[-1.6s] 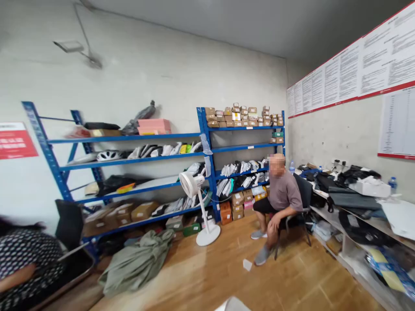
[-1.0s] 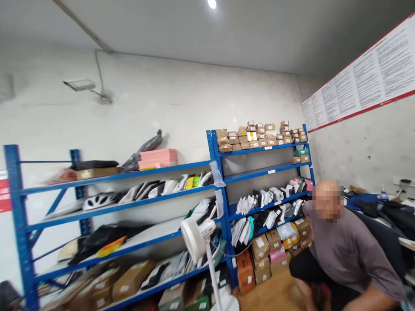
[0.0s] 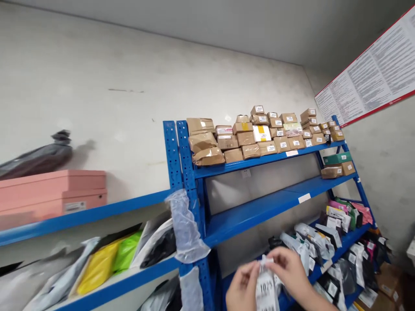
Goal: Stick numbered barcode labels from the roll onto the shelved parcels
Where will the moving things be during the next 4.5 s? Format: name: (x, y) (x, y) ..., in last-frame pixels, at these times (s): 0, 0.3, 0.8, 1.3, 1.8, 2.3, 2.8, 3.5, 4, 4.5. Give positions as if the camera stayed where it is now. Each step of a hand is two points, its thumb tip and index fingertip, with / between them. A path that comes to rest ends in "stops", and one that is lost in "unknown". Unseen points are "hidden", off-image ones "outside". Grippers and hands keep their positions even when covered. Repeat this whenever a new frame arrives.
strip of numbered barcode labels: (266, 289) (243, 227) (243, 198) (242, 190) (248, 176) (244, 174) (248, 170) (244, 168) (243, 169) (238, 163)
barcode label 1024: hidden (242, 203) (245, 153) stops
barcode label 1025: (265, 288) (242, 213) (241, 178) (240, 165) (236, 150) (242, 143) stops
barcode label 1026: hidden (242, 224) (242, 186) (240, 172) (239, 157) (239, 155) (239, 154) (240, 127) (240, 131) (240, 131)
barcode label 1027: hidden (242, 235) (243, 194) (241, 179) (242, 161) (240, 161) (243, 158) (242, 152) (241, 151) (238, 141)
barcode label 1028: hidden (241, 244) (244, 202) (242, 186) (245, 167) (242, 168) (246, 164) (244, 158) (243, 158) (239, 148)
barcode label 1029: hidden hidden (245, 208) (242, 193) (248, 174) (245, 174) (251, 170) (247, 165) (244, 165) (240, 155)
barcode label 1030: hidden hidden (246, 213) (242, 199) (251, 182) (247, 180) (254, 177) (249, 172) (245, 172) (240, 162)
barcode label 1031: hidden hidden hidden (242, 205) (254, 190) (250, 187) (258, 182) (251, 180) (247, 178) (240, 169)
left hand: (257, 252)/(253, 254) (243, 204)/(242, 204) (243, 177)/(241, 183) (241, 165)/(239, 170) (242, 160)/(239, 162) (239, 160)/(239, 158) (243, 155)/(239, 155) (240, 156)/(237, 160) (241, 154)/(239, 153) (240, 152)/(237, 154)
right hand: (264, 266)/(264, 266) (245, 200)/(244, 202) (247, 154)/(246, 154) (239, 163)/(241, 162) (239, 145)/(238, 146) (237, 151)/(238, 148) (240, 150)/(241, 150) (245, 127)/(243, 119) (238, 151)/(240, 149) (238, 137)/(238, 137)

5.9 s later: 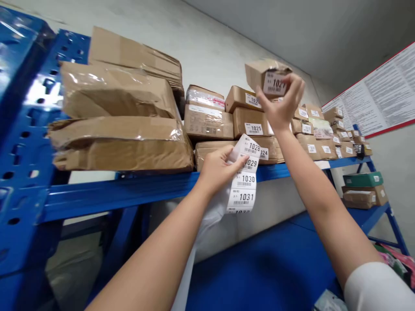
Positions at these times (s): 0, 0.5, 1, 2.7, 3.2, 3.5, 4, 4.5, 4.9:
strip of numbered barcode labels: (241, 180) (246, 175) (246, 174) (242, 178) (244, 179) (247, 192) (230, 244) (211, 250) (209, 259)
small brown cardboard box: (268, 78) (314, 130) (323, 150) (245, 84) (250, 88) stops
barcode label 1027: (276, 84) (314, 141) hidden hidden (250, 87) stops
barcode label 1028: (253, 148) (252, 144) (251, 142) (247, 143) (244, 141) (244, 156) (221, 164) (223, 156) (226, 154)
barcode label 1029: (250, 163) (251, 161) (251, 159) (246, 160) (245, 157) (247, 173) (236, 202) (225, 213) (214, 210)
barcode label 1030: (246, 181) (250, 178) (250, 175) (242, 178) (247, 174) (253, 190) (246, 224) (234, 241) (219, 242)
barcode label 1031: (243, 198) (246, 194) (247, 192) (243, 195) (247, 190) (253, 207) (243, 246) (237, 257) (217, 271)
barcode label 1032: hidden hidden hidden hidden (251, 205) (259, 224) (249, 244) (235, 270) (220, 297)
left hand: (248, 158)/(242, 162) (251, 155)/(242, 158) (249, 154)/(239, 160) (242, 155)/(241, 159) (244, 152)/(240, 163) (251, 161)/(245, 159) (240, 212)/(226, 213) (213, 221)/(210, 224) (215, 217)/(209, 210)
right hand: (261, 91)/(275, 82) (298, 143)/(324, 138) (310, 181)/(334, 188) (241, 73)/(253, 75) (255, 142)/(251, 136) (254, 155)/(252, 152) (230, 161)/(223, 162) (236, 155)/(224, 152) (208, 214)/(210, 209)

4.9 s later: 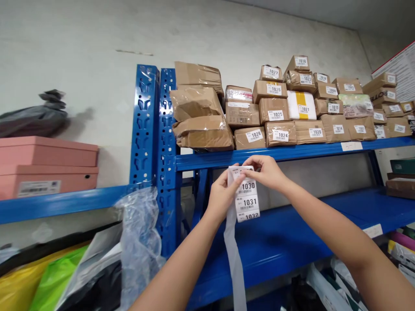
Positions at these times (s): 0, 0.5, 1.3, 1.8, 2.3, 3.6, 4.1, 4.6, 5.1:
strip of numbered barcode labels: (243, 197) (241, 176) (227, 184) (235, 184) (213, 180) (210, 186) (214, 197) (192, 196) (188, 193)
barcode label 1029: (244, 171) (241, 153) (240, 115) stops
barcode label 1030: (246, 187) (242, 165) (229, 156) (237, 148) (213, 142) (226, 99) stops
barcode label 1031: (247, 204) (242, 180) (229, 172) (239, 163) (215, 158) (213, 160) (214, 164) (202, 139) (200, 138)
barcode label 1032: (249, 216) (240, 205) (226, 188) (235, 179) (213, 173) (210, 175) (213, 180) (185, 166) (193, 159)
barcode label 1033: hidden hidden hidden (235, 196) (216, 190) (214, 193) (215, 197) (193, 184) (193, 178)
left hand: (244, 173)/(242, 172) (242, 154)/(238, 164) (227, 165)/(231, 172) (240, 161)/(236, 170) (215, 163)/(216, 173) (207, 173)/(213, 180) (215, 166)/(211, 182) (186, 168)/(184, 187) (188, 157)/(186, 148)
right hand: (241, 173)/(242, 171) (243, 151)/(243, 150) (226, 141)/(228, 140) (239, 140)/(240, 142) (219, 143)/(223, 134) (223, 111)/(217, 113) (218, 160)/(221, 163) (206, 134)/(203, 136) (201, 136)/(201, 135)

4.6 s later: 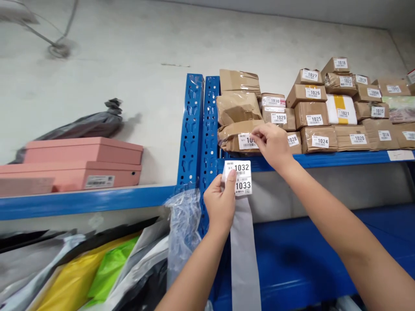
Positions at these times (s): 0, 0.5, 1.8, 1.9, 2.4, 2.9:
strip of numbered barcode labels: (241, 199) (240, 195) (229, 192) (230, 192) (244, 198) (226, 186)
barcode label 1032: (239, 168) (248, 161) (235, 102) stops
barcode label 1033: (242, 186) (244, 180) (228, 142) (228, 140) (240, 148) (224, 136)
left hand: (237, 170)/(233, 189) (244, 159)/(235, 149) (228, 143)/(230, 154) (229, 143)/(232, 151) (239, 141)/(232, 154) (232, 141)/(227, 144)
right hand: (251, 137)/(248, 139) (252, 138)/(251, 137) (242, 105)/(234, 98) (238, 108)/(235, 108) (238, 146)/(245, 142) (233, 130)/(233, 134)

